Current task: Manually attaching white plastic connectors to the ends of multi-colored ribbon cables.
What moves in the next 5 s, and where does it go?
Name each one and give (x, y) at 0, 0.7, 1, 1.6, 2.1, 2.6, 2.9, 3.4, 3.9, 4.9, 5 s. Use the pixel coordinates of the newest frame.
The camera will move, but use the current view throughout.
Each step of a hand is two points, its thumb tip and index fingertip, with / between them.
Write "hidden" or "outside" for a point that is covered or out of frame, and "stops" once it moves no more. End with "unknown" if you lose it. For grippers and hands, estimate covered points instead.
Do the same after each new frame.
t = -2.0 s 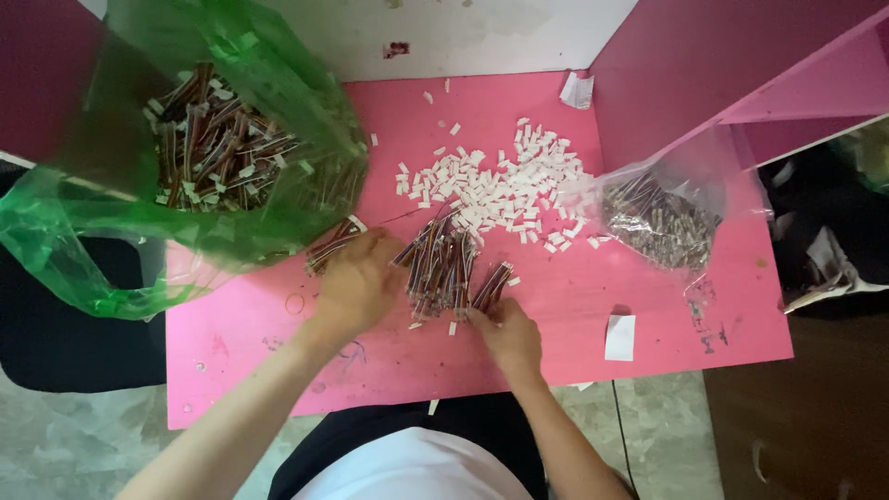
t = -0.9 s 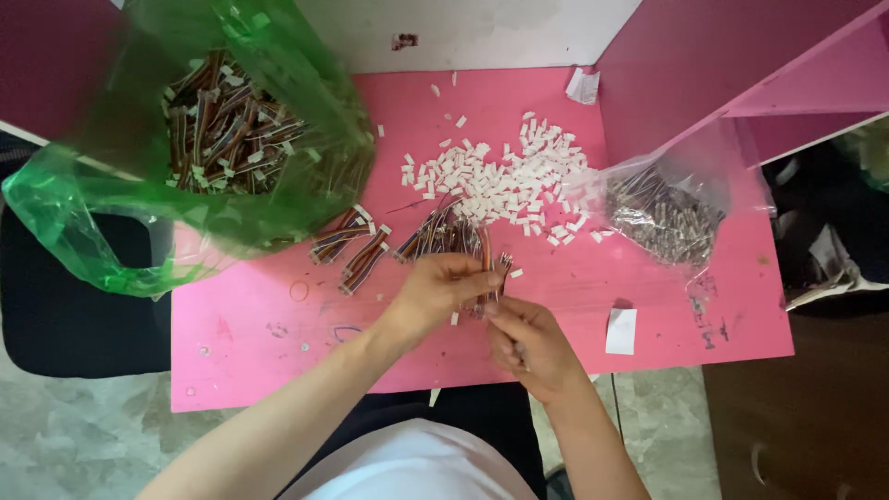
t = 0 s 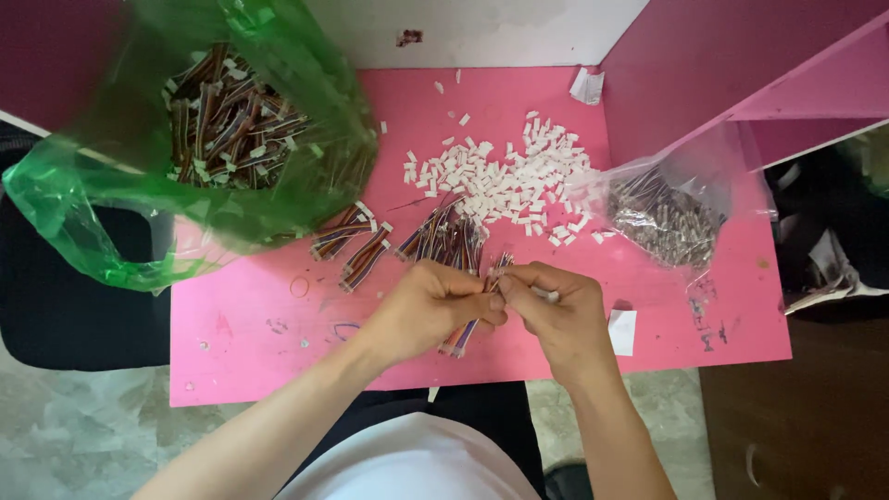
multi-colored ribbon cable: (471, 319) (466, 326) (464, 325) (465, 333) (448, 313) (443, 324) (439, 323) (438, 327) (429, 329) stops
handful of white plastic connectors: (546, 294) (541, 292) (543, 294) (532, 311) (524, 325) (511, 327) (513, 332) (513, 346) (538, 344) stops
left hand: (493, 305)/(500, 315) (492, 310)/(498, 317) (488, 304)/(499, 314) (489, 309)/(500, 321) (476, 285)/(488, 299) (477, 322)/(483, 338) (469, 312)/(477, 331) (470, 319)/(478, 334) (467, 320)/(462, 342) stops
right hand: (507, 281)/(498, 276) (498, 286)/(491, 279) (506, 285)/(493, 275) (507, 272)/(496, 291) (509, 266)/(485, 278) (503, 287)/(477, 279) (507, 286)/(488, 290) (496, 301)/(480, 296) (506, 316)/(489, 306) (501, 321)/(489, 305) (499, 321)/(487, 306)

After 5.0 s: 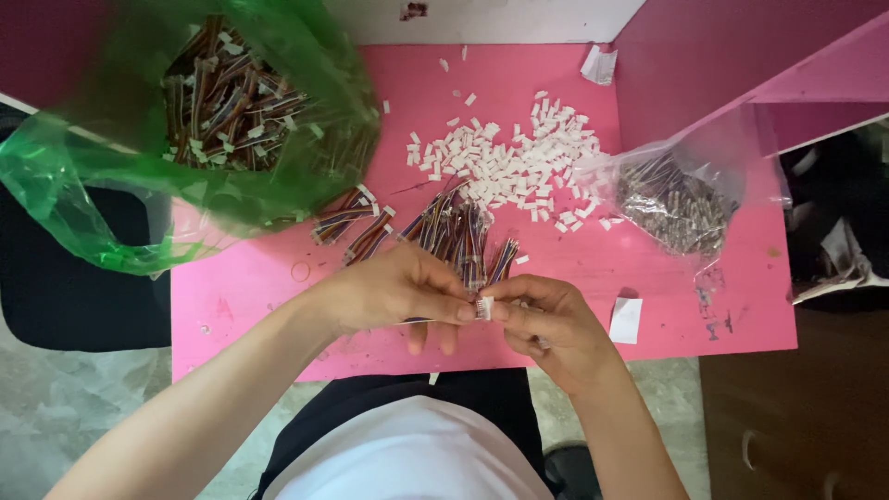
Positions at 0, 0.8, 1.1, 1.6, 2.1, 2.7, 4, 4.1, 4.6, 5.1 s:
multi-colored ribbon cable: (428, 318) (428, 314) (435, 310) (446, 293) (446, 298) (442, 296) (447, 293) (446, 291) (349, 233) (335, 238)
handful of white plastic connectors: (542, 339) (528, 306) (543, 343) (527, 306) (537, 336) (526, 303) (510, 304) (507, 299) hidden hidden
white plastic connector: (485, 307) (482, 301) (488, 304) (480, 291) (485, 302) (481, 292) (472, 292) (471, 288) (418, 256) (363, 224)
left hand: (470, 313)/(464, 328) (467, 311)/(460, 323) (473, 312)/(463, 323) (471, 306)/(462, 317) (470, 308)/(463, 318) (455, 306)/(459, 311) (455, 299)/(451, 300) (456, 298)/(446, 302) (389, 240)/(386, 201) (456, 290)/(458, 284)
right hand: (503, 312)/(491, 297) (497, 307)/(489, 297) (502, 307)/(493, 294) (484, 305)/(483, 293) (497, 307)/(489, 294) (485, 303)/(482, 292) (474, 299)/(472, 290) (475, 295)/(470, 288) (480, 297)/(501, 305) (482, 294)/(507, 294)

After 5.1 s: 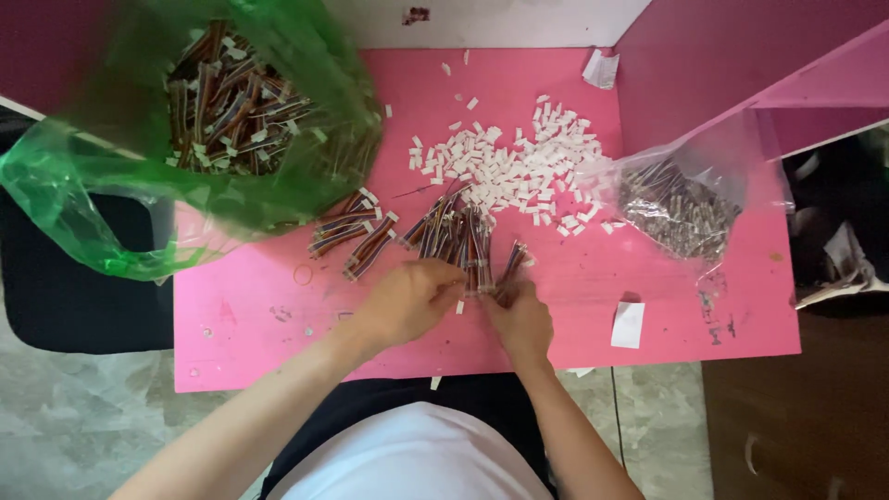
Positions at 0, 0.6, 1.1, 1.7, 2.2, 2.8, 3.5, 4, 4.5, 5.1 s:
multi-colored ribbon cable: (510, 271) (505, 267) (498, 250) (472, 277) (467, 335) (467, 327) (460, 302) (458, 314) (440, 324) (431, 323)
handful of white plastic connectors: hidden hidden hidden hidden hidden hidden (539, 319) (539, 345) (551, 344) (548, 346)
left hand: (457, 291)/(459, 285) (485, 282)/(500, 280) (491, 280)/(505, 282) (468, 237)/(494, 240) (498, 300)/(510, 314) (496, 295)/(501, 315) (476, 288)/(488, 297) (485, 311)/(495, 325) (477, 318)/(475, 335) (471, 317)/(469, 334)
right hand: (483, 295)/(508, 295) (499, 301)/(492, 301) (502, 291)/(494, 299) (484, 316)/(477, 316) (512, 272)/(493, 275) (512, 274)/(496, 276) (543, 294)/(510, 273) (515, 309)/(495, 292) (521, 314)/(505, 303) (513, 316)/(497, 299)

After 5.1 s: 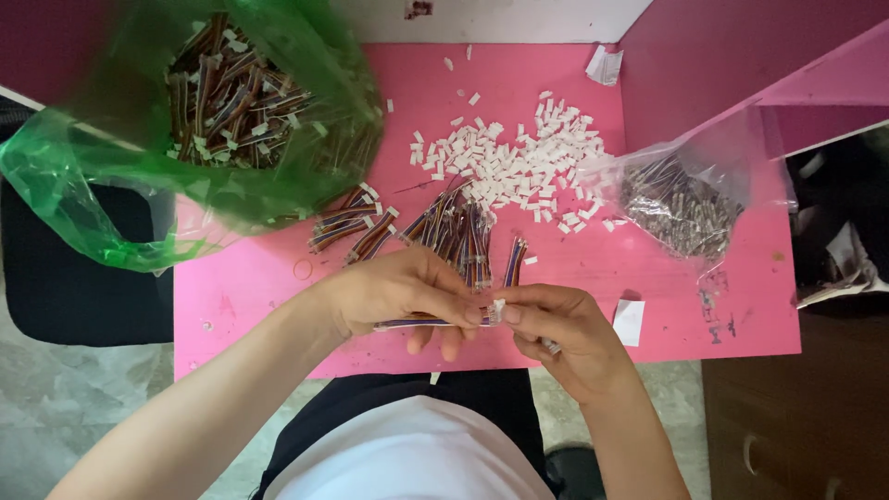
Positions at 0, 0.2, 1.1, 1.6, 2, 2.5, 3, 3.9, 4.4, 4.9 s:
multi-colored ribbon cable: (432, 321) (433, 319) (442, 316) (450, 306) (443, 320) (438, 324) (435, 322) (452, 296) stops
handful of white plastic connectors: (550, 344) (550, 344) (548, 345) (541, 348) (544, 341) (555, 349) (556, 346) (538, 314) (533, 310) (529, 306)
white plastic connector: (497, 311) (497, 312) (506, 318) (500, 288) (502, 294) (502, 306) (503, 307) (488, 296) stops
left hand: (473, 315)/(470, 332) (475, 317)/(471, 334) (482, 309)/(476, 327) (486, 297)/(496, 308) (480, 308)/(492, 318) (479, 322)/(479, 336) (477, 317)/(481, 329) (469, 303)/(459, 311) (460, 305)/(453, 309) (464, 302)/(462, 298)
right hand: (516, 314)/(499, 297) (517, 315)/(501, 299) (519, 308)/(500, 299) (517, 290)/(498, 288) (523, 289)/(502, 278) (518, 314)/(497, 291) (522, 315)/(505, 293) (492, 312)/(486, 293) (497, 307)/(491, 287) (490, 305)/(485, 288)

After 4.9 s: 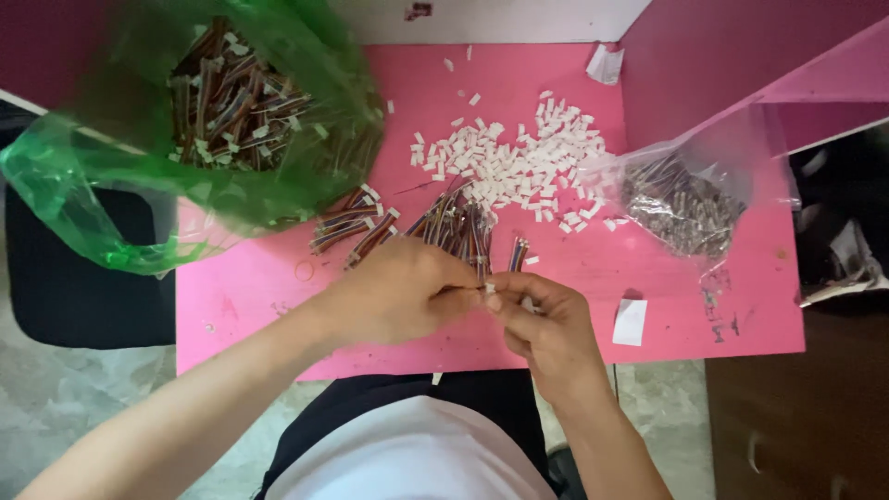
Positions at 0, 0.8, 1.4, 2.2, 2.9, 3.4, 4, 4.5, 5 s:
multi-colored ribbon cable: (451, 290) (458, 275) (452, 278) (345, 221) stops
multi-colored ribbon cable: (518, 258) (518, 258) (518, 258) (523, 260) (480, 273) (469, 317) (458, 309) (449, 314) (444, 315)
handful of white plastic connectors: (531, 304) hidden hidden hidden hidden hidden (532, 316) (545, 342) (554, 343)
white plastic connector: (490, 289) (499, 270) (487, 277) (380, 209) stops
left hand: (466, 300)/(464, 295) (475, 290)/(476, 273) (455, 283)/(459, 272) (477, 284)/(480, 279) (488, 245)/(505, 251) (503, 283)/(505, 302) (482, 302)/(498, 302) (481, 310)/(493, 313) (479, 310)/(477, 323)
right hand: (491, 303)/(487, 286) (505, 285)/(501, 271) (504, 286)/(496, 273) (536, 292)/(544, 302) (493, 308)/(479, 308) (516, 262)/(503, 272) (519, 287)/(507, 273) (517, 305)/(493, 294) (520, 306)/(497, 295)

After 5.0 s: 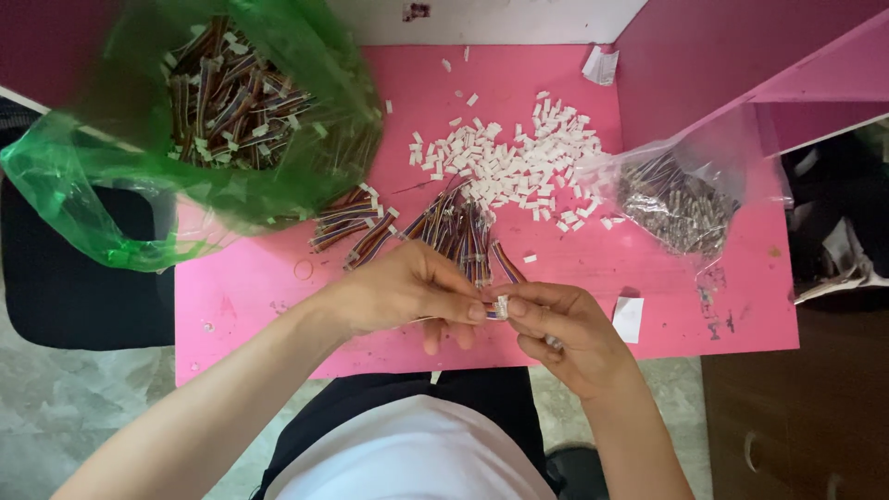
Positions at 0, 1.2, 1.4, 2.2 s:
multi-colored ribbon cable: (444, 315) (454, 291) (448, 293) (337, 222)
multi-colored ribbon cable: (508, 264) (508, 264) (508, 264) (504, 282)
handful of white plastic connectors: (553, 342) (535, 307) (524, 307) hidden
white plastic connector: (501, 306) (492, 294) (483, 295) (362, 204)
left hand: (479, 310)/(477, 323) (465, 302)/(458, 306) (460, 301)/(456, 302) (482, 305)/(492, 297)
right hand: (518, 306)/(495, 295) (491, 299)/(485, 288) (488, 298)/(483, 287) (525, 308)/(520, 314)

